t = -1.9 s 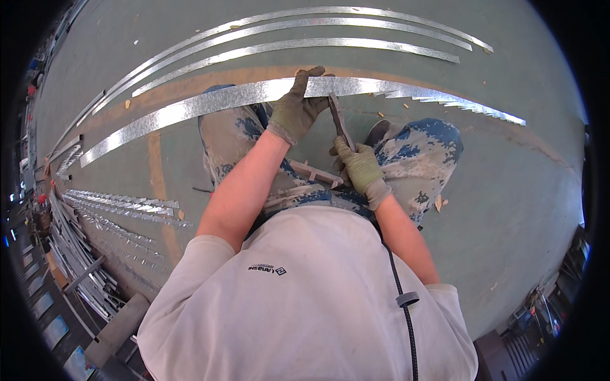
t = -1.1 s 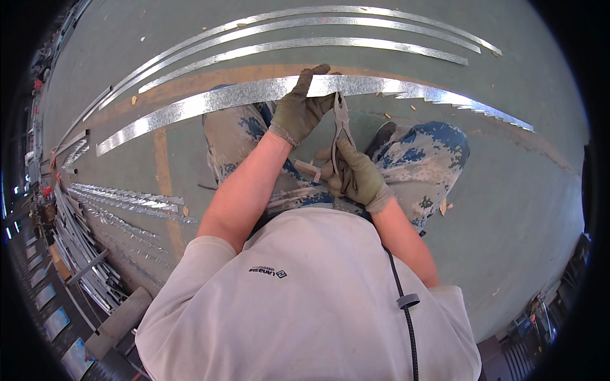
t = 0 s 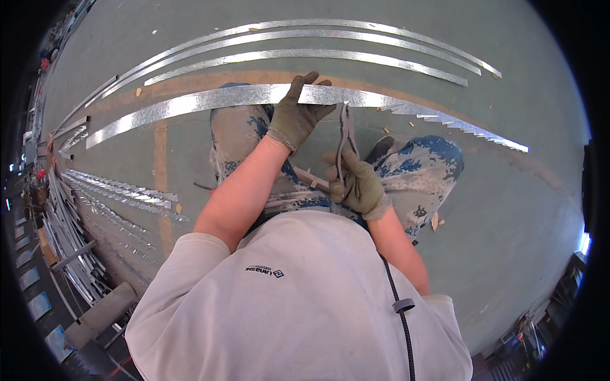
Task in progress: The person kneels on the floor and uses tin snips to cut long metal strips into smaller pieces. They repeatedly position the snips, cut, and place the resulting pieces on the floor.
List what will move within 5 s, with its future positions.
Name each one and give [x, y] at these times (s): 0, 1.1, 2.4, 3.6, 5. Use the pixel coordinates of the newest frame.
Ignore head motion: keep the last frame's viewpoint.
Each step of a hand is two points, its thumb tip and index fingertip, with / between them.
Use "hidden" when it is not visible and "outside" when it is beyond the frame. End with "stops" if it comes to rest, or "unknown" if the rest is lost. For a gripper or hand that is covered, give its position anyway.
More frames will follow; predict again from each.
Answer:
long notched metal strip: [280, 93] [270, 94] [295, 97] [260, 95] [253, 97]
metal snips: [347, 139] [334, 137] [336, 148] [351, 142] [337, 143]
left hand: [301, 79]/[317, 76] [293, 75]/[318, 77] [332, 89]/[343, 114] [342, 92]/[354, 115] [330, 91]/[343, 109]
right hand: [350, 150]/[325, 158] [327, 149]/[319, 157] [333, 144]/[320, 155] [336, 169]/[354, 148] [334, 158]/[331, 160]

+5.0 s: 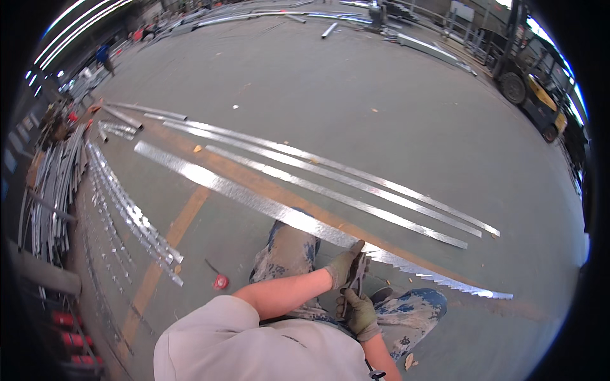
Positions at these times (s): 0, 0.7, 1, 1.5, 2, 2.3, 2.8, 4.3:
long notched metal strip: [303, 222] [305, 215] [343, 227] [328, 226] [323, 224] stops
metal snips: [354, 281] [375, 285] [396, 274] [372, 286] [355, 278] [352, 278] stops
left hand: [362, 240]/[366, 256] [353, 221]/[359, 221] [367, 223]/[375, 224] [361, 227]/[367, 230] [346, 220]/[357, 224] [345, 220]/[357, 223] [347, 221]/[358, 225] [348, 226]/[357, 227]
right hand: [348, 291]/[344, 292] [376, 286]/[368, 291] [396, 284]/[385, 285] [368, 296]/[363, 294] [351, 287]/[348, 286] [348, 286]/[344, 285] [346, 283]/[341, 284] [346, 281]/[331, 285]

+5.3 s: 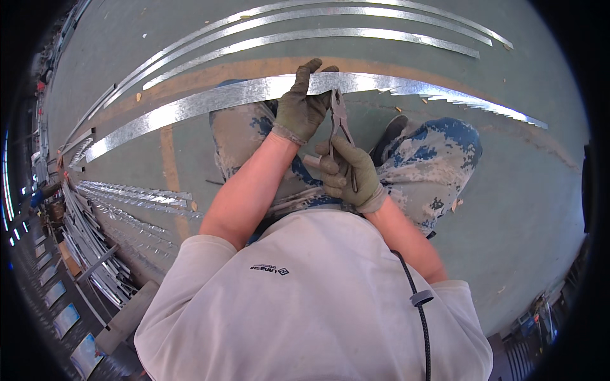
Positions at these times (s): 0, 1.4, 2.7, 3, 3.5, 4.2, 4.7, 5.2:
long notched metal strip: [274, 88] [279, 83] [274, 85] [276, 86] [276, 85] [287, 84] stops
metal snips: [340, 130] [378, 123] [361, 128] [360, 127] [359, 126] [366, 123] [362, 126] [358, 127]
left hand: [301, 70]/[318, 65] [317, 64]/[337, 64] [306, 65]/[330, 67] [305, 64]/[329, 68] [304, 66]/[327, 67] [294, 64]/[321, 64] [340, 80]/[360, 92] [351, 77]/[376, 99]
right hand: [345, 137]/[323, 151] [382, 127]/[358, 128] [352, 138]/[348, 141] [351, 136]/[347, 139] [350, 134]/[347, 140] [368, 135]/[347, 139] [367, 130]/[343, 136] [366, 126]/[345, 137]

